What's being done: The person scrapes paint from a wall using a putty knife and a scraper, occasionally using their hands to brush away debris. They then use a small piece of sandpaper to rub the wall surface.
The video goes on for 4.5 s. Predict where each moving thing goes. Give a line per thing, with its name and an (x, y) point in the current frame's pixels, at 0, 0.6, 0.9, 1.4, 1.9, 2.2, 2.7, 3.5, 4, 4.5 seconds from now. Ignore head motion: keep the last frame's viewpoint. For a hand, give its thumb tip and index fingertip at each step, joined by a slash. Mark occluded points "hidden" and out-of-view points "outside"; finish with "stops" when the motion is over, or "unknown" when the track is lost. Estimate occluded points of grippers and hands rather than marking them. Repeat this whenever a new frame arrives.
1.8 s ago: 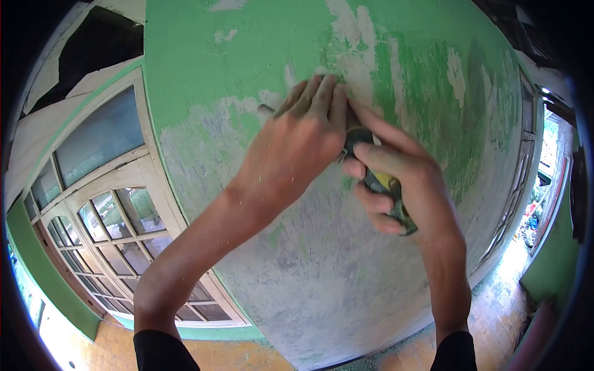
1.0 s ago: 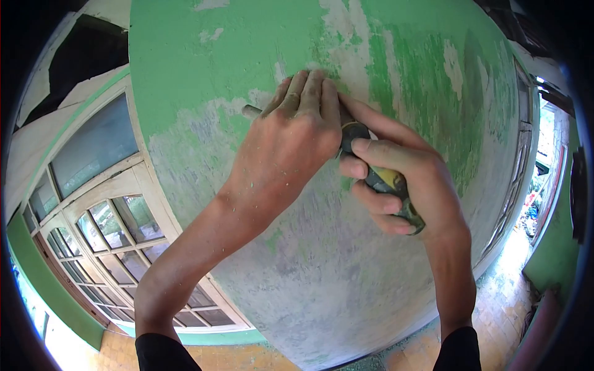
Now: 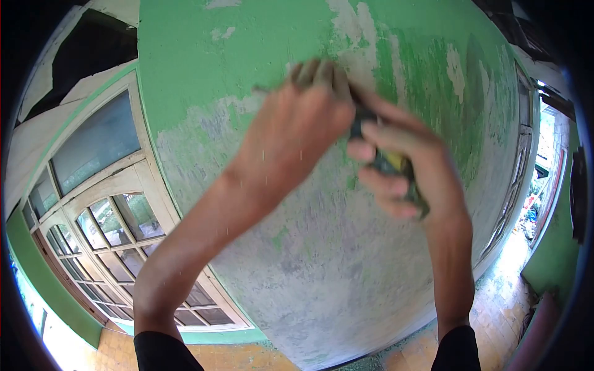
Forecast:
putty knife with black and yellow handle: (363, 119) (349, 161) (347, 155) (340, 135) (342, 147) (340, 142) (340, 155) (345, 124) (345, 155) (342, 131)
small brown stick-like roll of sandpaper: (263, 91) (253, 134) (250, 126) (240, 112) (241, 117) (239, 111) (243, 126) (240, 103) (247, 125) (241, 103)
left hand: (317, 106)/(330, 79) (307, 139)/(327, 100) (306, 132)/(326, 91) (302, 121)/(311, 83) (296, 124)/(306, 99) (292, 117)/(304, 93) (297, 125)/(307, 112) (300, 124)/(312, 98) (303, 126)/(315, 109) (302, 114)/(313, 92)
right hand: (371, 113)/(346, 82) (350, 176)/(335, 130) (353, 162)/(334, 115) (344, 146)/(326, 100) (342, 154)/(327, 115) (339, 140)/(321, 100) (342, 162)/(324, 122) (353, 128)/(326, 88) (347, 164)/(330, 122) (346, 133)/(325, 95)

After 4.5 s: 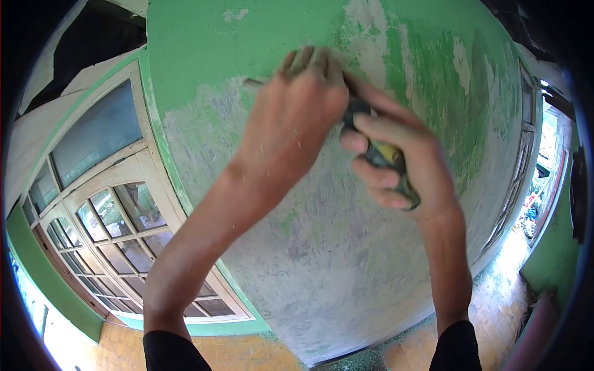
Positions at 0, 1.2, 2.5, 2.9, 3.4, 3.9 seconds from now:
putty knife with black and yellow handle: (357, 112) (362, 101) (363, 142) (365, 154) (366, 137) (367, 119)
small brown stick-like roll of sandpaper: (253, 83) (256, 75) (266, 106) (267, 122) (265, 105) (266, 87)
left hand: (314, 97)/(326, 75) (319, 97)/(331, 65) (325, 118)/(335, 91) (322, 124)/(334, 102) (323, 113)/(333, 100) (327, 109)/(339, 85)
right hand: (363, 113)/(339, 77) (373, 108)/(340, 69) (368, 149)/(349, 107) (368, 160)/(348, 118) unknown

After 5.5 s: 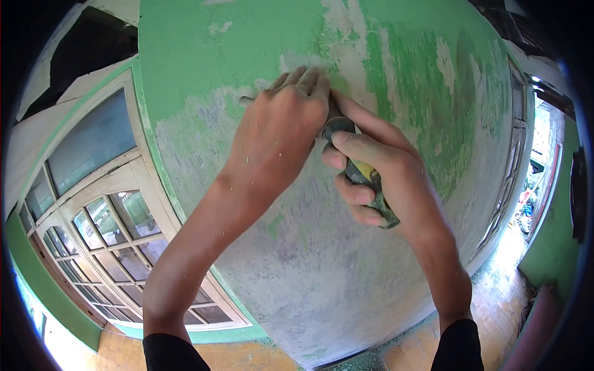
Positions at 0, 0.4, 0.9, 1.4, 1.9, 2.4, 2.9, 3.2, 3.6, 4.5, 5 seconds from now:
putty knife with black and yellow handle: (339, 128) (332, 87) (394, 327) (380, 308) (348, 264) (344, 194) (348, 198) (349, 194) (348, 186) (349, 186) (351, 179)
small brown stick-like roll of sandpaper: (248, 101) (240, 67) hidden hidden hidden (266, 173) (272, 167) (272, 161) (270, 151) (270, 147) (267, 146)
left hand: (307, 95)/(319, 78) (299, 79)/(308, 67) (291, 350)/(293, 347) unknown
right hand: (336, 120)/(323, 91) (339, 99)/(317, 81) (391, 332)/(389, 324) unknown

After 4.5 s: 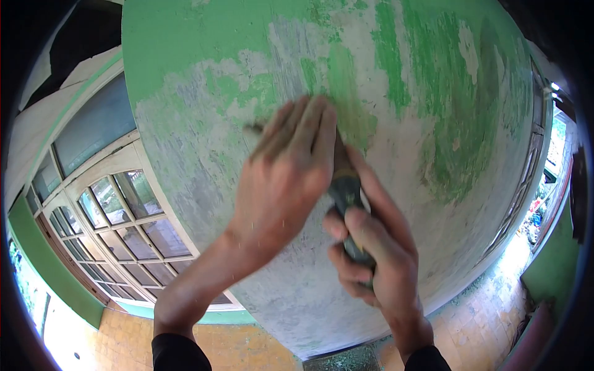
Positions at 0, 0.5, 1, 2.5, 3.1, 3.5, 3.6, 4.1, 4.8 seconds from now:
putty knife with black and yellow handle: (344, 179) (347, 171) (344, 172) (343, 159) (337, 134) (346, 174) (344, 147) (345, 168) (349, 148)
small brown stick-like roll of sandpaper: (254, 128) (251, 127) (247, 123) (241, 114) (235, 92) (251, 128) (244, 104) (247, 128) (235, 131)
left hand: (312, 143)/(322, 99) (312, 148)/(328, 107) (308, 145)/(321, 103) (304, 133)/(318, 92) (306, 107)/(312, 63) (313, 128)/(322, 88) (315, 119)/(323, 80) (309, 138)/(329, 94) (309, 134)/(333, 86)
right hand: (356, 204)/(349, 144) (362, 209)/(347, 150) (358, 209)/(340, 149) (361, 196)/(342, 136) (356, 168)/(339, 109) (357, 197)/(343, 136) (357, 186)/(342, 128) (360, 192)/(345, 141) (362, 181)/(345, 130)

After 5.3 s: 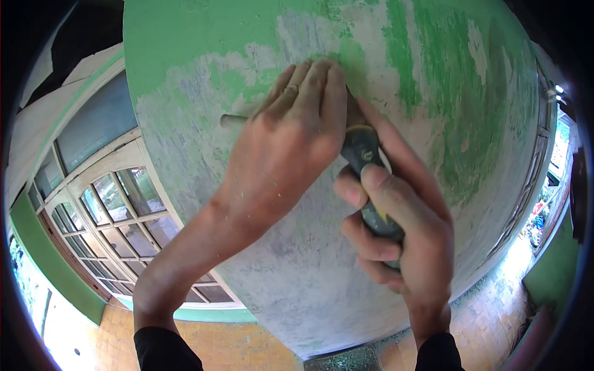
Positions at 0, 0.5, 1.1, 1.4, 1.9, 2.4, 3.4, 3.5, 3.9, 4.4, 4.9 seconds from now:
putty knife with black and yellow handle: (359, 135) (360, 154) (359, 125) (358, 114) (409, 303) (406, 284) (352, 133) (352, 153) (354, 123) (354, 119) (367, 135)
small brown stick-like roll of sandpaper: (234, 122) (237, 134) (231, 111) (227, 98) hidden hidden (318, 167) (317, 187) (322, 158) (327, 151) (335, 158)
left hand: (313, 122)/(343, 74) (313, 129)/(339, 80) (315, 113)/(340, 65) (304, 98)/(338, 50) (257, 337)/(262, 339) unknown
right hand: (376, 173)/(353, 117) (378, 186)/(354, 127) (380, 162)/(352, 116) (380, 138)/(348, 95) (403, 313)/(409, 295) unknown

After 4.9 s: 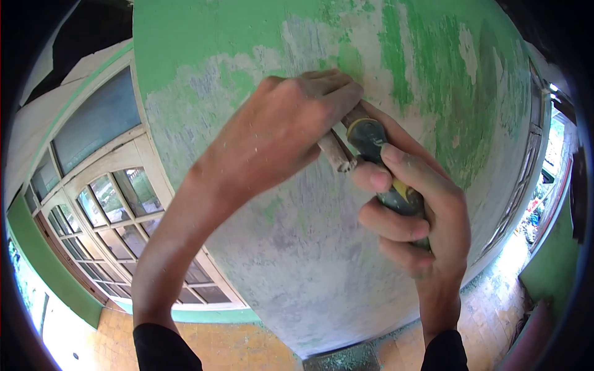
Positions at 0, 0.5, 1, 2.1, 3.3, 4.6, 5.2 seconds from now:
putty knife with black and yellow handle: (365, 129) (358, 123) (352, 117) hidden (437, 227) (453, 205) (453, 228)
small brown stick-like roll of sandpaper: (335, 151) (331, 141) (329, 139) hidden (433, 246) (454, 222) (446, 259)
left hand: (329, 131)/(355, 92) (328, 116)/(355, 79) (314, 113)/(353, 72) outside/(283, 367) (422, 221)/(437, 195) (439, 196)/(447, 172) (437, 232)/(453, 208)

